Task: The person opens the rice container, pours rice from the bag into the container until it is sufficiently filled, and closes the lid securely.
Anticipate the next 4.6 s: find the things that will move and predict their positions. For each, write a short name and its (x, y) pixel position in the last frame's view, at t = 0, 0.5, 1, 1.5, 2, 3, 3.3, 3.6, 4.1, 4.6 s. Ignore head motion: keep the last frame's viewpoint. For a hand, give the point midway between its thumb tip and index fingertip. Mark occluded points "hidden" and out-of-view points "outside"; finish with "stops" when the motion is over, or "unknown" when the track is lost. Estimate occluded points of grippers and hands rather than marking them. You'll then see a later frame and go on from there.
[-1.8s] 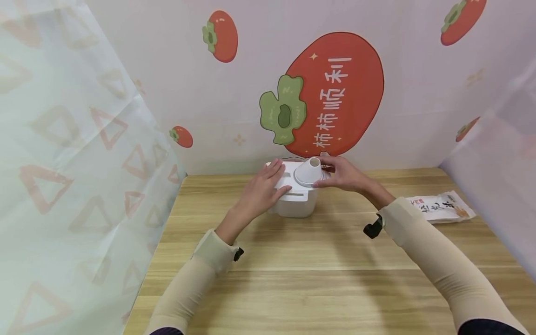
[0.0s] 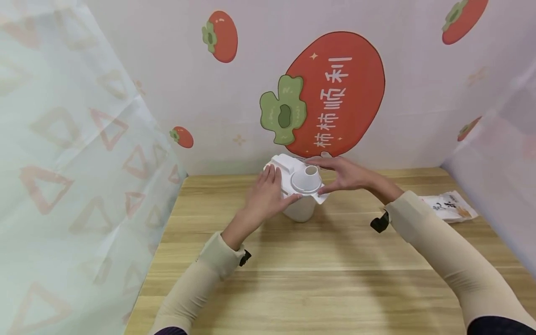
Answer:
right hand: (312, 180) (308, 183) (304, 188) (300, 193) (299, 191) (314, 181) stops

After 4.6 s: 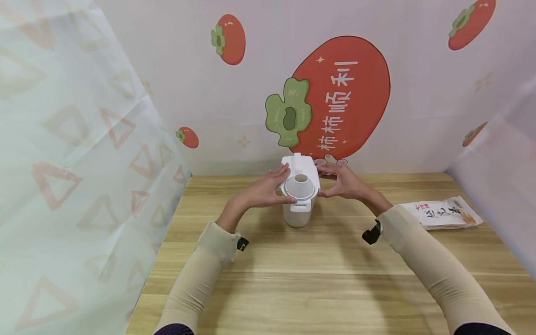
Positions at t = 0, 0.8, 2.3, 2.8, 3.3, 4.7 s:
right hand: (315, 182) (319, 180) (317, 180) (322, 184) (318, 196) (307, 200)

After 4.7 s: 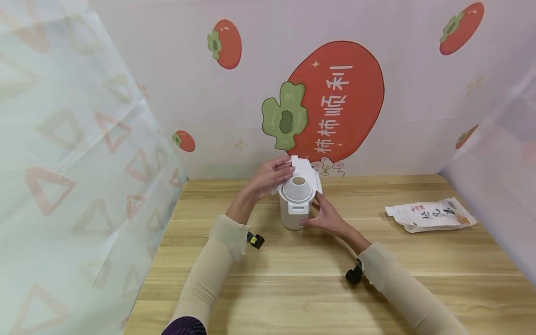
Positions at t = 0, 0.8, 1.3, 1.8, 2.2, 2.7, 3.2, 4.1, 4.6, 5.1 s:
white lid with spout and latches: (299, 182) (299, 182) (299, 183) (299, 183) (299, 182) (297, 180) (289, 177) (255, 179) (239, 184) (222, 188)
left hand: (293, 164) (296, 164) (297, 164) (296, 164) (296, 164) (293, 160) (284, 156) (252, 160) (235, 165) (219, 170)

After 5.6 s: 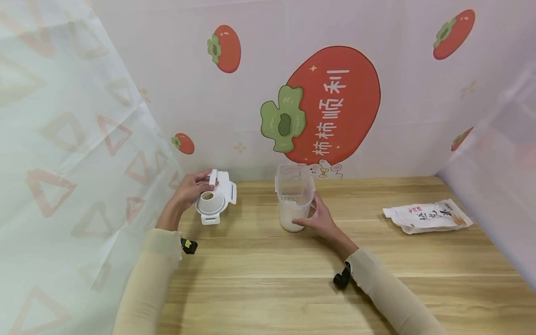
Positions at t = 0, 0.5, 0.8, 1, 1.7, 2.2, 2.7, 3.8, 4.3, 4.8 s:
white lid with spout and latches: (214, 195) (212, 200) (212, 201) (210, 203) stops
left hand: (212, 179) (211, 183) (210, 186) (207, 189) (208, 191) (208, 191) (207, 190) (212, 176) (231, 176) (250, 179)
right hand: (298, 204) (298, 204) (298, 204) (299, 204) (299, 204) (298, 204) (298, 203) (300, 204) (309, 205) (323, 204)

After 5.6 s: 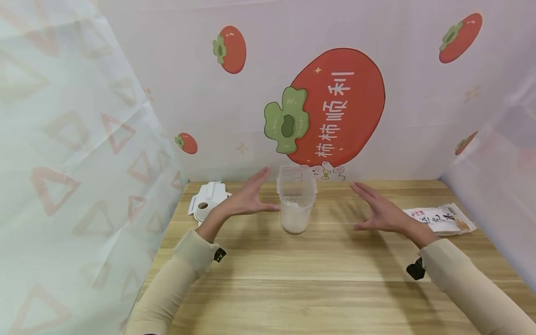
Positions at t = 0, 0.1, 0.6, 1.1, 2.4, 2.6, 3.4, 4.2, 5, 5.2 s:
white printed rice bag: (435, 219) (435, 219) (435, 219) (435, 219) (435, 219) (435, 219) (422, 219) (423, 216) (419, 210) (419, 207)
left hand: (274, 189) (276, 189) (285, 188) (289, 188) stops
right hand: (354, 207) (357, 208) (373, 208) (388, 209) (420, 221) (424, 221) (427, 225) (429, 223) (427, 217) (425, 214)

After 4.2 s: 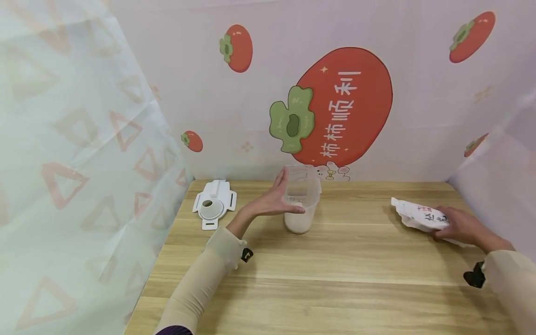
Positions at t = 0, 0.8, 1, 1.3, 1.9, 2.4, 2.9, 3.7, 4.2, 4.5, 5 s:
white printed rice bag: (430, 219) (426, 212) (426, 210) (422, 205) (411, 199) (401, 193) (388, 187) (367, 181) (349, 176) (346, 175) (340, 173)
right hand: (435, 225) (433, 219) (432, 217) (428, 214) (414, 207) (407, 202) (395, 196) (371, 189) (358, 186) (354, 184) (349, 178)

